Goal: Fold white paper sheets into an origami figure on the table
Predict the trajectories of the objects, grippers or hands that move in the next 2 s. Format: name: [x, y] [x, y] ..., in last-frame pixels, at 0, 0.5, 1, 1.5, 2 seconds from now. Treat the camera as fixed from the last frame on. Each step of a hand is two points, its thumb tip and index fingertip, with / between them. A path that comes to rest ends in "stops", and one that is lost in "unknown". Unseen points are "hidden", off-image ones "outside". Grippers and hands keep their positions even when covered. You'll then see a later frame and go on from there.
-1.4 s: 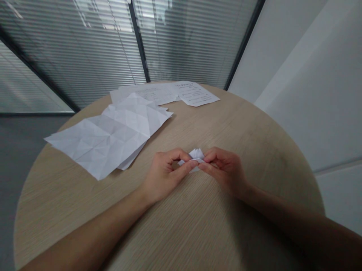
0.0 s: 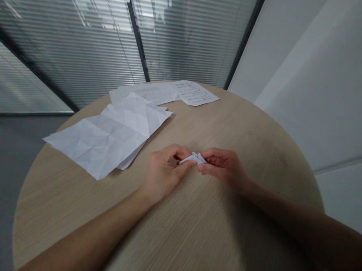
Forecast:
small folded white paper origami: [195, 158] [196, 161] [196, 161] [195, 162] [199, 146]
left hand: [195, 160]/[192, 158] [193, 161]/[192, 168] [190, 161]/[192, 163] [194, 164]/[194, 170] [178, 146]/[174, 149]
right hand: [198, 169]/[196, 163] [195, 168]/[199, 165] [197, 164]/[202, 162] [198, 164]/[202, 169] [217, 145]/[220, 147]

